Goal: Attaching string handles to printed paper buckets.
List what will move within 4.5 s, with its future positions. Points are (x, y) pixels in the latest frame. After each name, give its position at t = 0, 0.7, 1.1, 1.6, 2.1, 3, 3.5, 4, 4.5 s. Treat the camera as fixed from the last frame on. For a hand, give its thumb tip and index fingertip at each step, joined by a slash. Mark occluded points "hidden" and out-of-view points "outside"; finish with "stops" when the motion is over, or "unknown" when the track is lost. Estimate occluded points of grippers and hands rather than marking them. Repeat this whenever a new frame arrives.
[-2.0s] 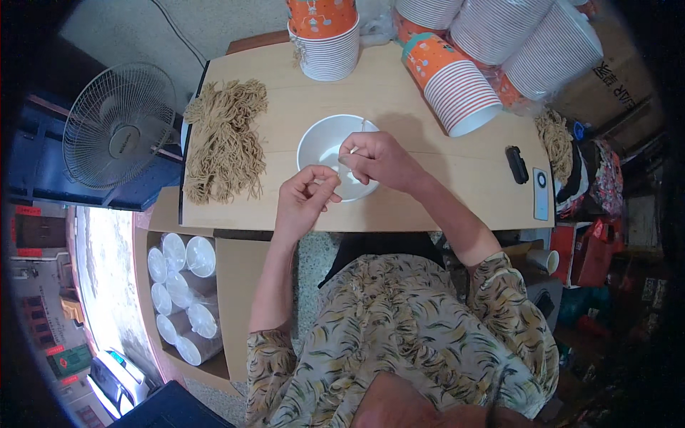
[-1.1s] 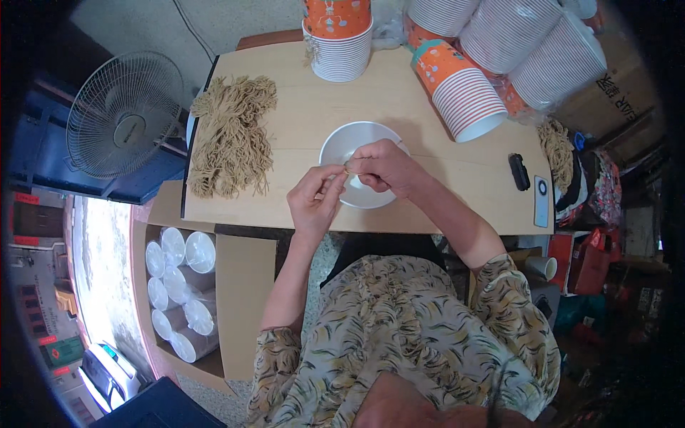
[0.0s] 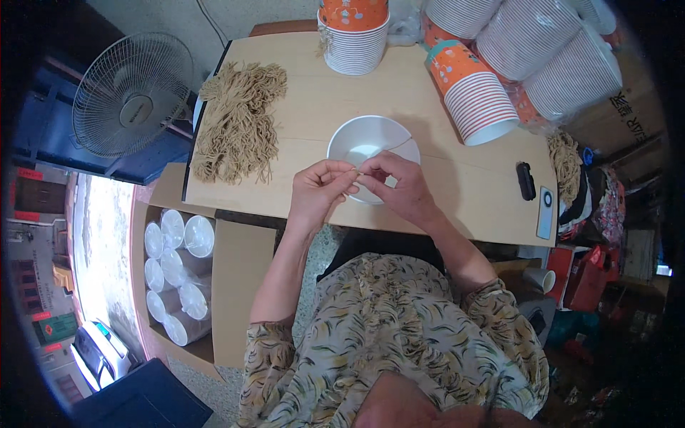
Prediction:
orange printed paper bucket: (372, 152) (374, 152) (378, 151) (379, 153) (382, 157) (384, 159) (384, 159) (386, 160) (392, 159)
tan twine string: (383, 153) (365, 171) (366, 168) (370, 167) (369, 169) (370, 179) (370, 177) (375, 175) (372, 169)
left hand: (352, 174)/(353, 169) (356, 173)/(358, 169) (361, 174)/(363, 170) (362, 173)/(365, 171) (361, 177)/(362, 174) (359, 178)/(359, 173) (359, 179)/(359, 174) (359, 179)/(361, 175) (363, 174)/(367, 168)
right hand: (365, 180)/(365, 171) (367, 172)/(368, 174) (369, 167)/(366, 170) (377, 158)/(372, 165) (371, 174)/(366, 172) (371, 175)/(371, 176) (371, 170)/(371, 176) (377, 160)/(379, 168) (379, 174)/(381, 175)

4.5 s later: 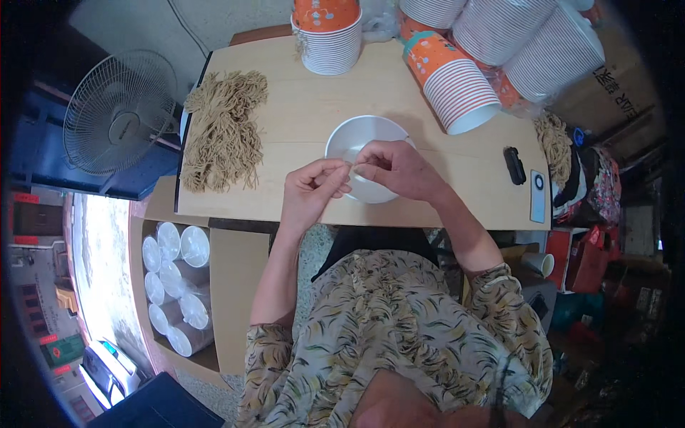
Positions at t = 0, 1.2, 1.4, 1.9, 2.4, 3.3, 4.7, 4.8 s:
orange printed paper bucket: (368, 153) (373, 128) (368, 113) outside outside (325, 2) stops
tan twine string: (352, 165) (349, 159) (339, 146) outside (293, 11) hidden hidden hidden
left hand: (344, 170)/(347, 165) (315, 152)/(324, 148) (312, 142)/(321, 139) outside (278, 0)/outside (419, 136)/(419, 131) (467, 153)/(464, 139) (466, 156)/(459, 145)
right hand: (360, 169)/(363, 170) (395, 176)/(415, 83) (400, 185)/(434, 79) (420, 10)/outside outside (479, 95)/(479, 88) (499, 134)/(506, 134) (504, 142)/(507, 127)

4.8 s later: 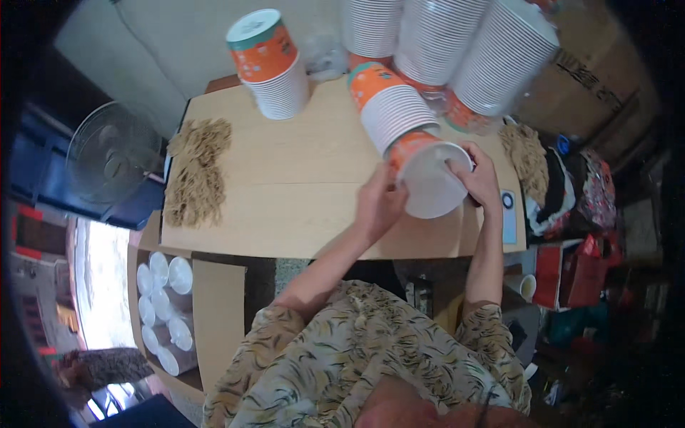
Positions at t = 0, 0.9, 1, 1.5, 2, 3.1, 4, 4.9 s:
orange printed paper bucket: (430, 174) (301, 215) (296, 216) (281, 224) (278, 228) (272, 186) stops
left hand: (403, 185)/(395, 175) (254, 209)/(269, 205) (249, 210)/(265, 210) (256, 233)/(264, 222) (261, 237)/(266, 225) (208, 195)/(207, 192) (210, 193)/(215, 199) (191, 259)/(191, 254)
right hand: (451, 164)/(455, 148) (312, 245)/(329, 186) (301, 247)/(317, 189) (289, 257)/(299, 204) (276, 255)/(267, 220) (323, 234)/(325, 227) (314, 241)/(312, 237) (311, 243)/(306, 250)

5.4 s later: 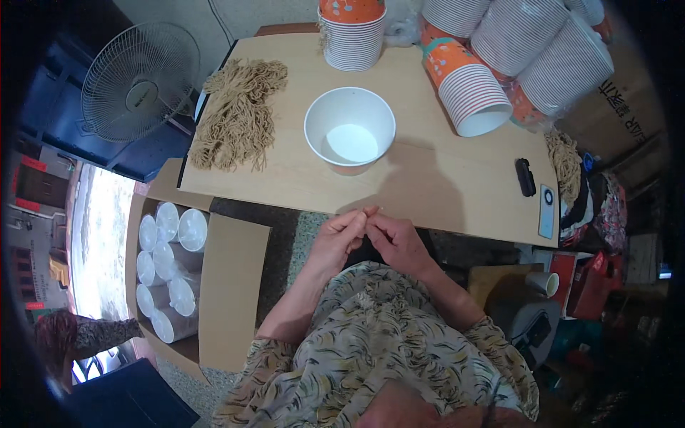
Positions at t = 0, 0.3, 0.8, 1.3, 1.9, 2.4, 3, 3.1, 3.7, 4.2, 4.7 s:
orange printed paper bucket: (350, 131) (350, 131) (350, 131) (350, 131) (350, 131) (350, 131) (349, 141) (361, 156) (371, 167) (375, 168) (383, 158)
tan twine string: (367, 216) (365, 225) (374, 231) (387, 223) (384, 203) (375, 204) (381, 191) (372, 198) (368, 206) (367, 207) (393, 242)
left hand: (364, 220)/(374, 216) (343, 203)/(350, 195) (328, 197)/(334, 189) (368, 221)/(371, 212) (370, 212)/(369, 210) (365, 211)/(368, 201) (340, 193)/(345, 183) (345, 207)/(351, 195) (349, 217)/(356, 205) (350, 216)/(358, 204) (357, 208)/(369, 202)
right hand: (368, 230)/(366, 229) (380, 242)/(376, 247) (408, 257)/(403, 262) (391, 230)/(390, 206) (399, 201)/(394, 202) (387, 207)/(384, 209) (386, 194)/(387, 196) (381, 196)/(382, 197) (373, 204)/(374, 206) (373, 205)/(375, 208) (382, 199)/(381, 195)

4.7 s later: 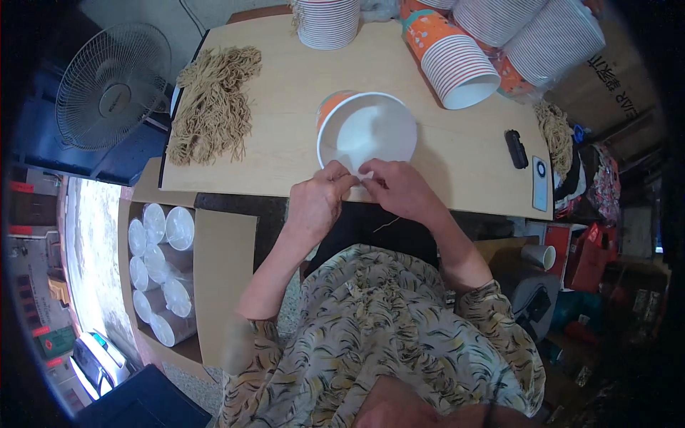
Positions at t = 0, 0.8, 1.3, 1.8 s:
orange printed paper bucket: (366, 136) (340, 125) (321, 110) (329, 110)
tan twine string: (383, 224) (362, 181) (363, 180) (380, 161)
left hand: (343, 190)/(355, 183) (348, 177)/(356, 167) (333, 153)/(337, 137) (372, 151)/(365, 172)
right hand: (369, 179)/(367, 174) (363, 176)/(361, 178) (375, 206)/(377, 207) (395, 157)/(385, 165)

